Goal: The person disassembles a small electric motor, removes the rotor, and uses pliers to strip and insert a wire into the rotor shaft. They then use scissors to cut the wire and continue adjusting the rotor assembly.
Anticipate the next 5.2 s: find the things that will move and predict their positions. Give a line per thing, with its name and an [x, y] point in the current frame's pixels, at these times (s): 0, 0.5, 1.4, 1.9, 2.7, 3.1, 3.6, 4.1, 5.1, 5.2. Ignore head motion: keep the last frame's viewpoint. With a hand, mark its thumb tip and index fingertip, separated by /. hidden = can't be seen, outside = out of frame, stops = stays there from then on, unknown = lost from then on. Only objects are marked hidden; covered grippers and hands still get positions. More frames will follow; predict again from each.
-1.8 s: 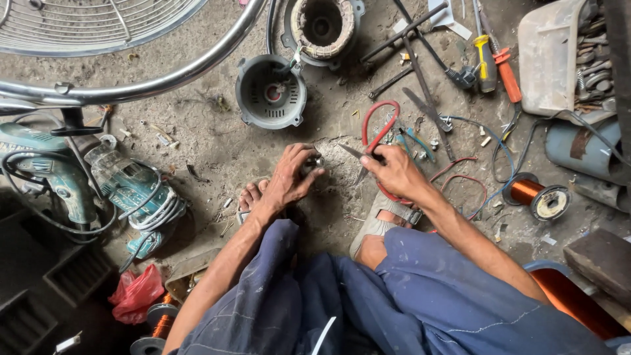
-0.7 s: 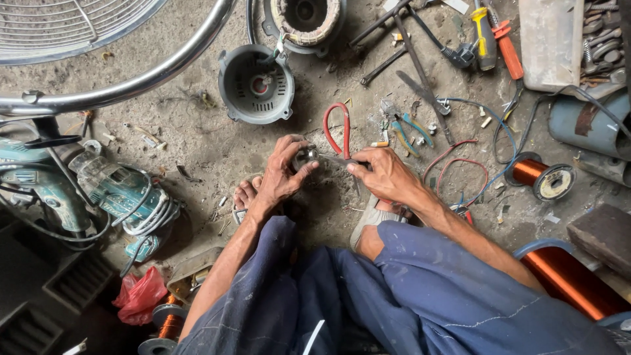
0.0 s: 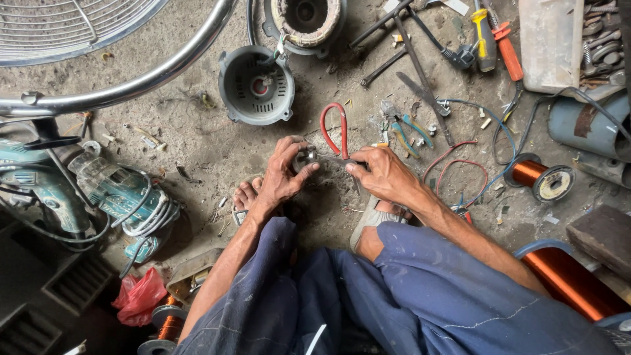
red-handled scissors: [346, 158] [340, 157] [328, 151] [310, 148] [385, 112] [373, 129] [382, 118] [323, 178] [315, 206] [316, 206]
metal motor rotor with shaft: [305, 158] [305, 158] [300, 156] [298, 157] [295, 155] [293, 161] [289, 181] [276, 224] [272, 243] [272, 243]
left hand: [319, 165]/[312, 149] [320, 164]/[309, 152] [313, 158]/[304, 150] [312, 150]/[301, 145] [300, 159]/[299, 149] [299, 166]/[301, 154] [278, 163]/[290, 169] [281, 228]/[298, 209] [280, 259]/[291, 227] [281, 260]/[291, 230]
right hand: [354, 167]/[347, 165] [349, 167]/[345, 164] [340, 170]/[346, 173] [332, 161]/[335, 158] [366, 115]/[368, 133] [363, 138]/[363, 145] [362, 138]/[361, 125] [309, 191]/[336, 183] [300, 231]/[334, 209] [301, 231]/[333, 209]

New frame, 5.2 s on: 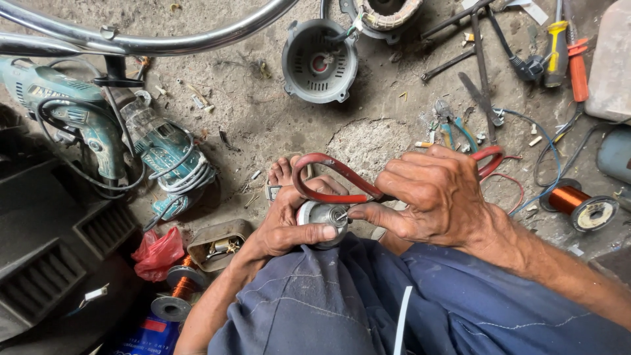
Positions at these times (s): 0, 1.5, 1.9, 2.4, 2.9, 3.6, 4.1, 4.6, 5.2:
red-handled scissors: [375, 191] [377, 185] [400, 130] [383, 140] stops
metal motor rotor with shaft: [324, 220] [323, 225] [313, 196] [319, 172] [346, 158] [346, 162] [347, 166] [348, 169] [359, 179]
left hand: [333, 238]/[345, 210] [327, 225]/[336, 215] [312, 186]/[319, 173] [312, 155]/[325, 148] [354, 156]/[353, 137] [370, 177]/[348, 154] [371, 180]/[349, 158] [370, 178]/[353, 166] [373, 176]/[363, 175]
right hand: [356, 213]/[393, 197] [352, 200]/[390, 199] [392, 148]/[392, 157] [453, 127]/[451, 117] [477, 91]/[485, 91] [392, 156]/[379, 150] [383, 160]/[378, 156] [389, 167]/[389, 171] [388, 178]/[385, 186]

